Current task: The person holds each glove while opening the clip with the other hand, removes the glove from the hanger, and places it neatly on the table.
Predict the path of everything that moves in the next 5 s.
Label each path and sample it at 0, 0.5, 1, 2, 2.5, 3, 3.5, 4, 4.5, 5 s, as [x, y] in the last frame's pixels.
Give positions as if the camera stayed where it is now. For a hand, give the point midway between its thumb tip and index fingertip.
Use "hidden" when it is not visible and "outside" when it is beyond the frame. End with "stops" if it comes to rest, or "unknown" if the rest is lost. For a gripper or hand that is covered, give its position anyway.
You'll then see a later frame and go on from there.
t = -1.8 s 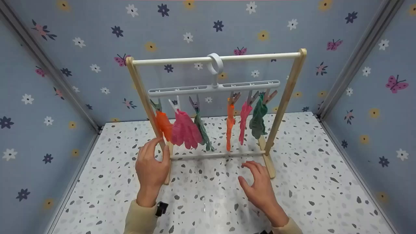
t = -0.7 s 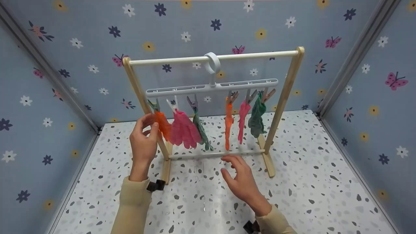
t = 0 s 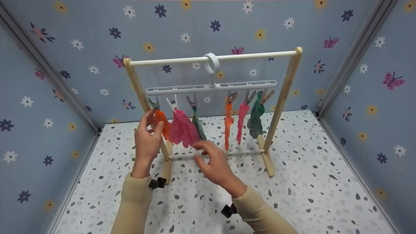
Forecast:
orange glove: [164, 125] [164, 125] [164, 125] [164, 125] [164, 125] [164, 125] [169, 141] [166, 150] [168, 152] [171, 154]
right hand: [188, 147] [181, 143] [180, 139] [171, 124] [173, 124] [175, 125] [176, 125] [170, 128] [166, 131] [166, 134]

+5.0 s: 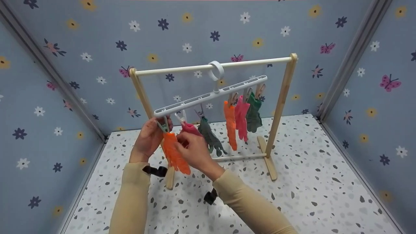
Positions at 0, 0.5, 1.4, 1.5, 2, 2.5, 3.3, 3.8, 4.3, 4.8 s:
orange glove: [174, 153] [173, 153] [172, 153] [172, 153] [175, 153] [180, 155] [189, 158] [197, 161] [204, 161] [221, 164]
left hand: [158, 115] [157, 114] [156, 112] [156, 112] [155, 112] [153, 111] [150, 109] stops
right hand: [170, 139] [169, 138] [169, 139] [169, 139] [173, 139] [178, 141] [187, 143] [194, 146] [203, 146] [220, 148]

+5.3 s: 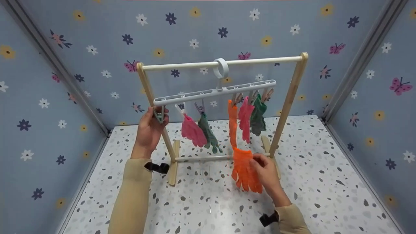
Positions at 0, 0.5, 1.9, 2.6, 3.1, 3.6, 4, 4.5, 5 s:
orange glove: [246, 171] [264, 176] [285, 201] [285, 201] [286, 202] [291, 207] stops
left hand: [154, 105] [153, 104] [154, 107] [155, 107] [155, 107] [155, 107] [155, 106] [164, 110] [173, 114]
right hand: [245, 155] [266, 159] [290, 179] [291, 182] [294, 186] [295, 186] [295, 182] [288, 178] [274, 174]

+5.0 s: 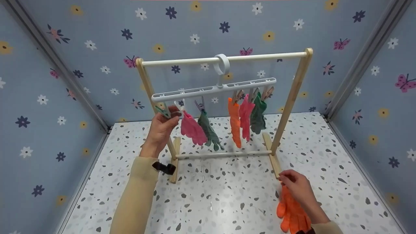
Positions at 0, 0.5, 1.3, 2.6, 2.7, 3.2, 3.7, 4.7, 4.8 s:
pink glove: [192, 129] [192, 129] [192, 129] [192, 129] [192, 129] [196, 140] [195, 142] [196, 145] [196, 145]
left hand: [174, 111] [178, 109] [179, 107] [175, 105] [176, 105] [177, 105] stops
right hand: [275, 171] [258, 170] [236, 155] [205, 132] [203, 131] [198, 128] [194, 129] stops

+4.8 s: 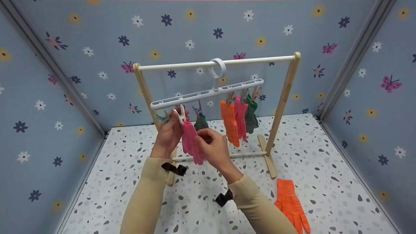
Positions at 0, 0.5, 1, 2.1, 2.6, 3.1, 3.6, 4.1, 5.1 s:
pink glove: [192, 142] [192, 143] [195, 146] [202, 155] [208, 159] [216, 163] [226, 165] [233, 168] [250, 182]
right hand: [191, 133] [191, 133] [194, 135] [199, 143] [206, 147] [216, 150] [229, 150] [237, 152] [254, 164]

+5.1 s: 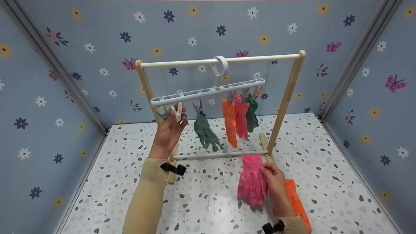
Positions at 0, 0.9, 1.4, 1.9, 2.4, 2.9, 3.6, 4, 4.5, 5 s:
pink glove: [252, 181] [256, 196] [259, 201] [259, 203] [262, 203] [258, 205] stops
left hand: [172, 105] [172, 106] [172, 106] [172, 106] [172, 107] [176, 109] [185, 111] [188, 110] [191, 107] [194, 104]
right hand: [256, 163] [259, 176] [260, 180] [262, 183] [265, 184] [264, 181] [259, 170] [253, 163] [237, 150] [222, 139]

